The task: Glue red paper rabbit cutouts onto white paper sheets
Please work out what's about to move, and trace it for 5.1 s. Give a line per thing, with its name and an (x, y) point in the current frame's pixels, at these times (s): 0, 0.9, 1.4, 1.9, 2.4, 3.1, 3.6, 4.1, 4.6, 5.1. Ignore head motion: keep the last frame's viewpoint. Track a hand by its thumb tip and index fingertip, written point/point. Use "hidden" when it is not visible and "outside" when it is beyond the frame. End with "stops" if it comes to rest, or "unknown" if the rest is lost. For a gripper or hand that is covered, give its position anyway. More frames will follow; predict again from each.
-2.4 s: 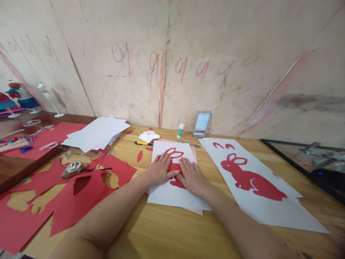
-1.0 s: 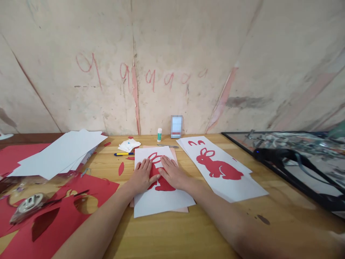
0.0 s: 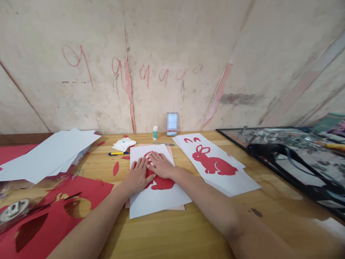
white paper sheet with red rabbit cutout: (154, 177) (154, 177) (154, 177) (154, 177) (154, 177) (154, 177) (155, 177) (157, 168) (155, 157) (154, 159)
left hand: (155, 175)/(149, 160) (152, 172)/(149, 161) (152, 172)/(149, 161) (149, 171)/(149, 159) (151, 172)/(150, 161) (145, 167)/(144, 161) (136, 161)/(131, 152) (141, 155)/(138, 153) (136, 152)/(135, 151) (134, 151)/(135, 154)
right hand: (146, 165)/(148, 155) (149, 176)/(152, 163) (148, 186)/(152, 166) (146, 193)/(149, 171) (146, 193)/(149, 171) (153, 176)/(156, 161) (163, 163)/(166, 155) (166, 157)/(168, 147) (167, 158)/(166, 157) (167, 159)/(166, 157)

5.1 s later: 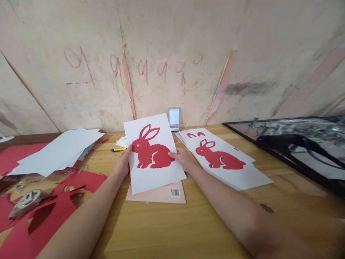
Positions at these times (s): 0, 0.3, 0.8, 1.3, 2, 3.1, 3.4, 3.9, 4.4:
white paper sheet with red rabbit cutout: (153, 153) (152, 153) (152, 155) (155, 157) (156, 165) (157, 168) stops
right hand: (167, 153)/(167, 152) (168, 154)/(167, 152) (168, 153)/(166, 153) (166, 154)/(166, 154) (166, 156)/(167, 158) (152, 167)/(155, 155) (153, 164)/(158, 152) (157, 160)/(162, 150) (157, 159)/(163, 150)

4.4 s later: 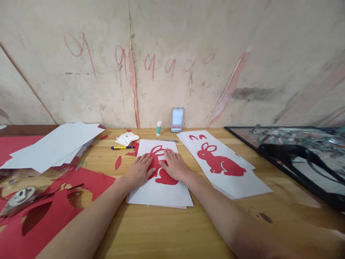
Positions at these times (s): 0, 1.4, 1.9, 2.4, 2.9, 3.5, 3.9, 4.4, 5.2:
left hand: (155, 169)/(154, 158) (155, 169)/(154, 159) (146, 161)/(150, 158) (141, 159)/(147, 154) (141, 157)/(145, 152) (143, 159)/(149, 158) (143, 160)/(149, 158) (161, 174)/(158, 160) (157, 174)/(153, 160)
right hand: (159, 160)/(164, 150) (147, 156)/(154, 148) (152, 154)/(158, 147) unknown

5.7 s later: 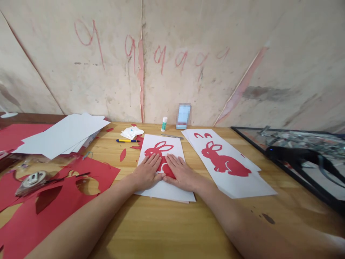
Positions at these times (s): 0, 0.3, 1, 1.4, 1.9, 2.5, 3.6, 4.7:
left hand: (165, 175)/(162, 159) (174, 186)/(170, 163) (165, 176)/(162, 157) (163, 170)/(159, 152) (162, 169)/(156, 152) (161, 169)/(156, 154) stops
right hand: (163, 177)/(165, 157) (167, 163)/(170, 151) unknown

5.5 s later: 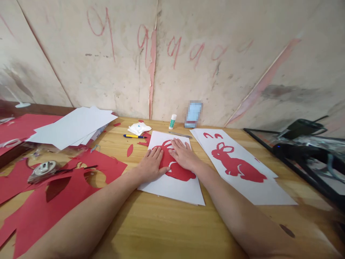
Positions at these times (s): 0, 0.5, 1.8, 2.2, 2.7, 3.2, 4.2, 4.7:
left hand: (170, 168)/(164, 151) (163, 162)/(163, 151) (167, 167)/(163, 152) (168, 168)/(163, 152) (157, 150)/(158, 148) stops
right hand: (168, 150)/(170, 141) (164, 155)/(167, 145) (171, 165)/(171, 153) (170, 166)/(171, 154) (165, 175)/(165, 157) (165, 178)/(162, 166) (167, 173)/(163, 163) (154, 186)/(154, 165)

